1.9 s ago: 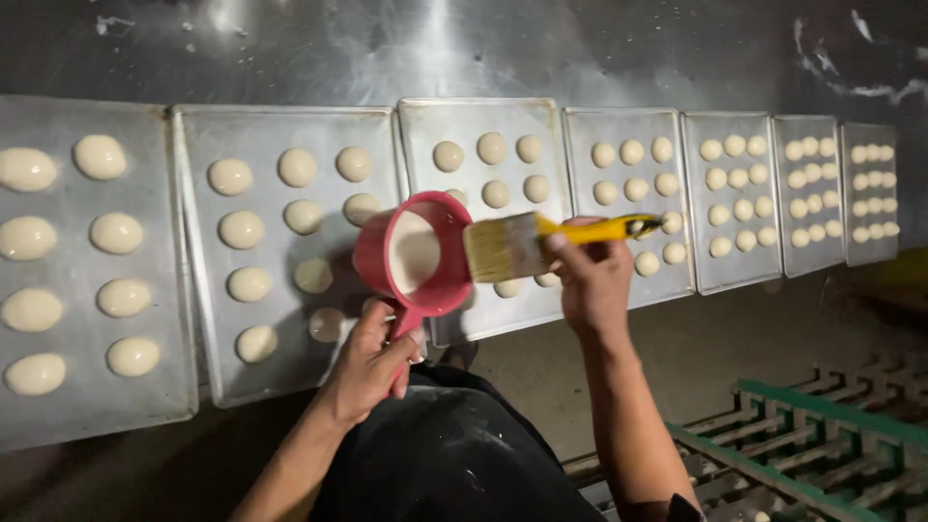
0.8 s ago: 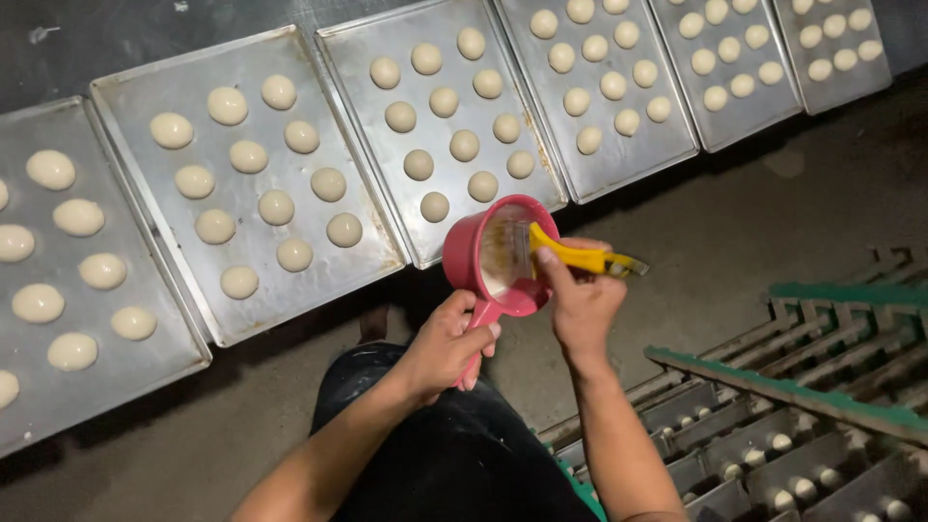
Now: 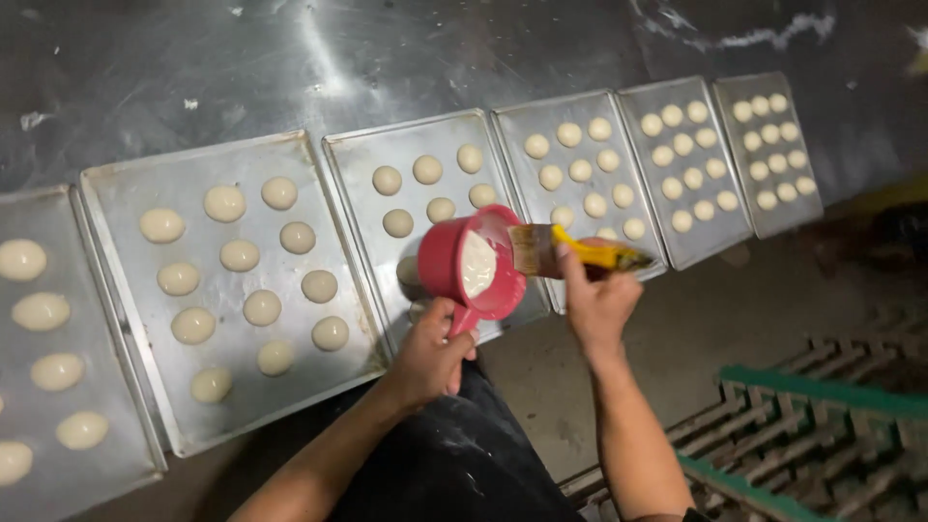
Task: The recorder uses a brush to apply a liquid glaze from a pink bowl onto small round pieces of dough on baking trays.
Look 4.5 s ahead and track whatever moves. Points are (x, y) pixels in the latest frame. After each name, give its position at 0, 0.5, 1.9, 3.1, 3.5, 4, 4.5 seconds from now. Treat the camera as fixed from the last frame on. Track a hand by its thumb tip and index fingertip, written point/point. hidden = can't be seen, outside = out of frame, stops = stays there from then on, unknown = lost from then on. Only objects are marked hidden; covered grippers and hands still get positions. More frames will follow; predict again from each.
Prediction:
pink plastic bowl with handle: (471, 267) (338, 299) (350, 375) (198, 256) (153, 283) (163, 273) (175, 275)
yellow-handled brush: (571, 251) (456, 244) (492, 105) (415, 134) (538, 119) (423, 188) (389, 242)
left hand: (475, 334)/(467, 323) (398, 355)/(386, 352) (416, 411)/(408, 403) (244, 326)/(241, 320) (212, 350)/(206, 342) (216, 346)/(213, 340) (223, 349)/(219, 344)
right hand: (563, 250)/(576, 246) (454, 248)/(453, 240) (494, 112)/(495, 101) (419, 123)/(428, 124) (519, 108)/(534, 111) (420, 184)/(428, 185) (402, 242)/(404, 236)

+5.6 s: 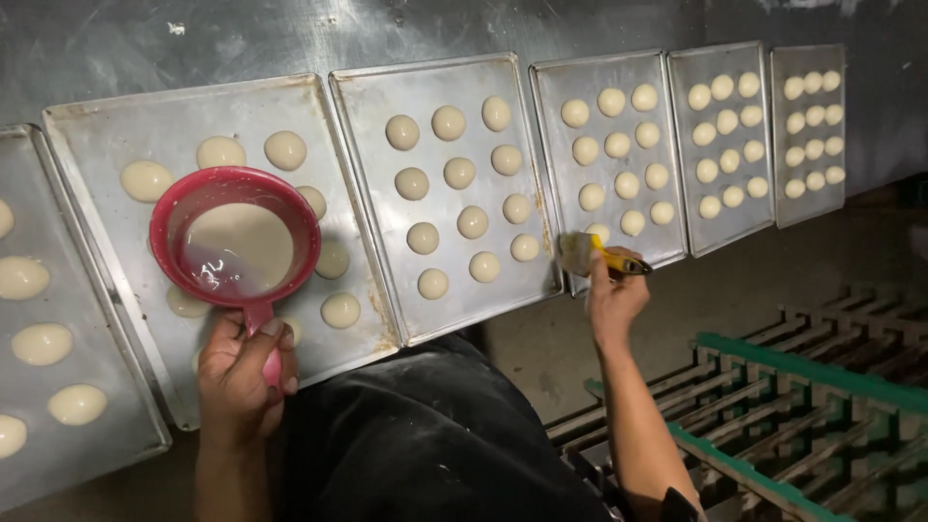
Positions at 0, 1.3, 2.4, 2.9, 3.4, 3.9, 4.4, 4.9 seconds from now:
pink plastic bowl with handle: (235, 238) (510, 276) (589, 375) (614, 287) (583, 357) (584, 329) (613, 317) (595, 238)
yellow-handled brush: (600, 257) (573, 251) (641, 376) (679, 192) (621, 113) (694, 240) (717, 62) (755, 202)
left hand: (274, 324)/(268, 310) (550, 340)/(534, 328) (621, 422)/(603, 406) (649, 333)/(633, 327) (632, 378)/(622, 377) (631, 356)/(620, 355) (653, 347)/(643, 348) (626, 290)/(617, 285)
right hand: (591, 253)/(597, 251) (568, 261)/(577, 237) (642, 382)/(652, 368) (684, 192)/(678, 181) (618, 118)/(615, 109) (705, 238)/(700, 236) (714, 78)/(714, 67) (748, 216)/(755, 201)

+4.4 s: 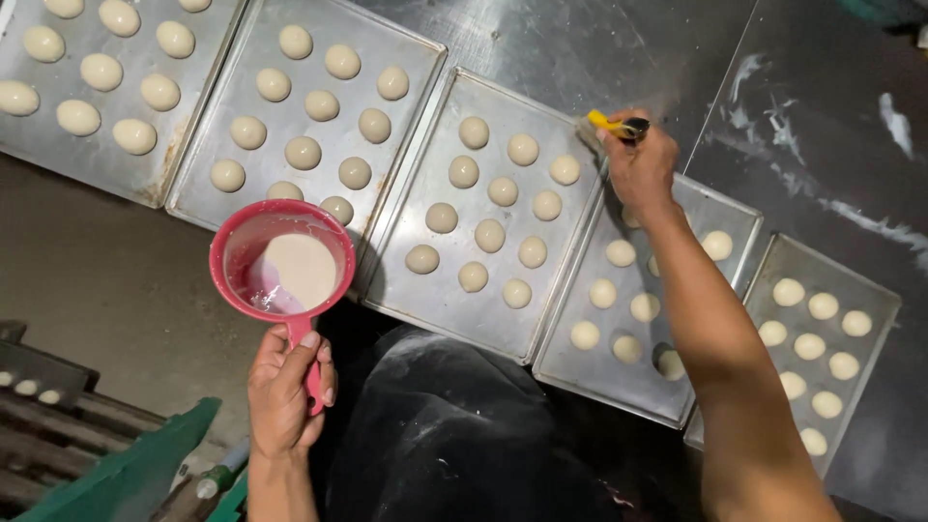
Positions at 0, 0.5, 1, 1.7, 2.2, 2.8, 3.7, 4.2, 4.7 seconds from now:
pink plastic bowl with handle: (283, 262) (325, 176) (282, 89) (259, 59) (244, 51) (258, 56) (216, 68) (194, 92) (157, 96)
yellow-handled brush: (605, 126) (581, 310) (376, 256) (473, 324) (464, 309) (545, 317) (428, 173) (601, 221) (496, 119)
left hand: (309, 336)/(302, 332) (321, 252)/(321, 244) (256, 162)/(255, 151) (226, 135)/(232, 125) (211, 125)/(218, 117) (229, 130)/(236, 122) (203, 152)/(212, 148) (191, 175)/(195, 170) (162, 184)/(166, 181)
right hand: (595, 142)/(603, 134) (566, 321)/(581, 308) (384, 270)/(397, 259) (470, 302)/(478, 315) (466, 289)/(475, 297) (555, 318)/(560, 316) (423, 175)/(439, 173) (586, 207)/(596, 214) (498, 109)/(508, 125)

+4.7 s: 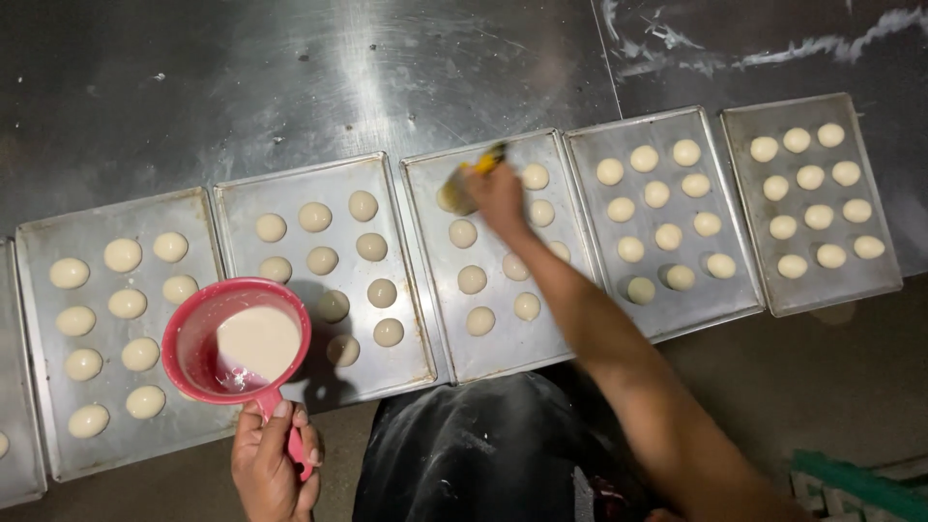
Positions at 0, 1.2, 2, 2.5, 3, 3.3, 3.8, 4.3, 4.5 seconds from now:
pink plastic bowl with handle: (236, 342) (222, 307) (400, 289) (670, 394) (807, 454) (827, 412) (819, 295) (731, 216) (665, 245)
yellow-handled brush: (471, 177) (615, 209) (730, 354) (886, 486) (842, 453) (910, 434) (892, 299) (862, 188) (737, 212)
left hand: (281, 405)/(281, 400) (260, 371)/(256, 365) (396, 364)/(389, 349) (646, 464)/(640, 452) outside/(771, 504) (804, 477)/(795, 462) (806, 356)/(795, 344) (749, 282)/(735, 270) (702, 307)/(691, 302)
right hand: (469, 170)/(481, 175) (598, 207)/(612, 207) (749, 356)/(751, 354) (915, 504)/(905, 486) (831, 456)/(844, 447) (901, 434)/(922, 426) (897, 302)/(904, 291) (867, 182)/(874, 173) (742, 206)/(738, 198)

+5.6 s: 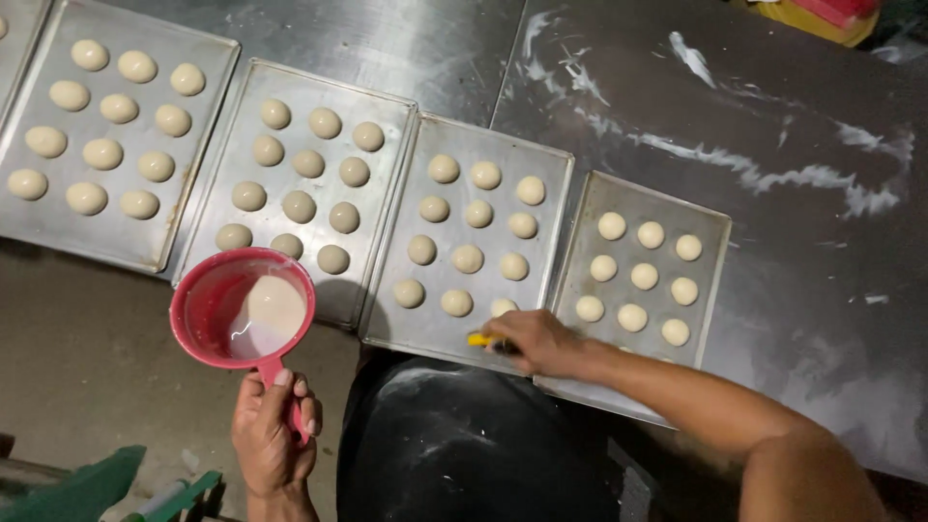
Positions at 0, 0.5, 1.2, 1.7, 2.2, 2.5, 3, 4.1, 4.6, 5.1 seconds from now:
pink plastic bowl with handle: (244, 310) (278, 318) (237, 134) (244, 99) (231, 110) (238, 116) (269, 118) (242, 148) (239, 290) (288, 316)
yellow-handled brush: (487, 342) (514, 246) (461, 152) (407, 162) (578, 225) (415, 219) (545, 277) (408, 259) (418, 187) (542, 219)
left hand: (281, 376)/(281, 374) (304, 382)/(303, 379) (233, 208)/(235, 202) (226, 172)/(229, 164) (214, 182)/(215, 175) (220, 184)/(222, 177) (248, 183)/(252, 175) (245, 226)/(241, 216) (274, 358)/(273, 357) (311, 391)/(310, 385)
right hand: (496, 335)/(487, 319) (525, 260)/(519, 246) (466, 144)/(477, 150) (408, 165)/(419, 165) (564, 216)/(575, 222) (419, 229)/(428, 227) (527, 276)/(534, 277) (406, 263)/(414, 255) (426, 186)/(422, 175) (543, 232)/(544, 217)

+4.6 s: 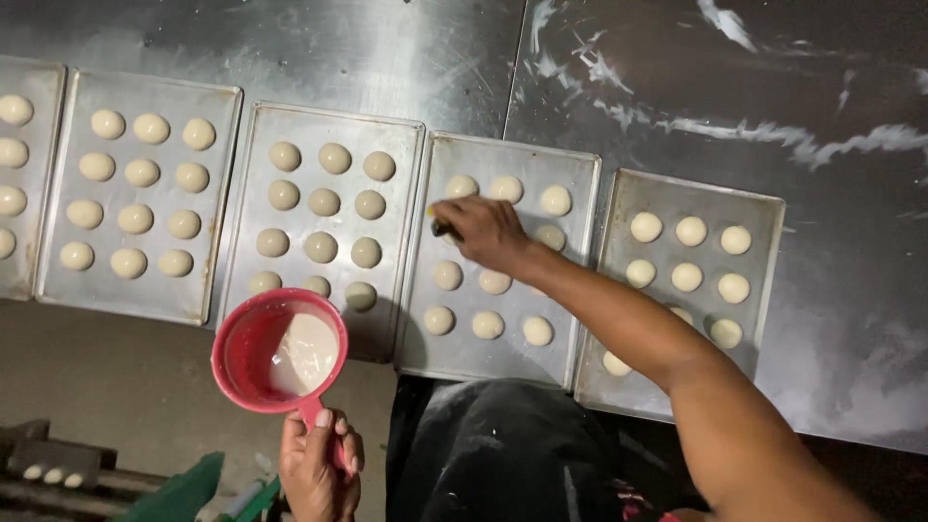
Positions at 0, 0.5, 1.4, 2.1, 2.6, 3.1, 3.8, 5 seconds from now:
pink plastic bowl with handle: (280, 351) (328, 374) (512, 469) (652, 389) (605, 320) (509, 293) (455, 259) (450, 222)
yellow-handled brush: (439, 220) (573, 233) (559, 482) (704, 397) (754, 236) (837, 244) (808, 299) (689, 379)
left hand: (322, 413)/(321, 411) (360, 445)/(359, 437) outside (672, 463)/(656, 442) (623, 395)/(613, 383) (514, 360)/(509, 351) (459, 330)/(456, 321) (441, 294)/(440, 280)
right hand: (447, 219)/(442, 208) (575, 247)/(575, 232) (545, 488)/(559, 473) (708, 401)/(715, 380) (759, 231)/(765, 226) (820, 230)/(827, 237) (793, 288)/(800, 294) (690, 392)/(697, 386)

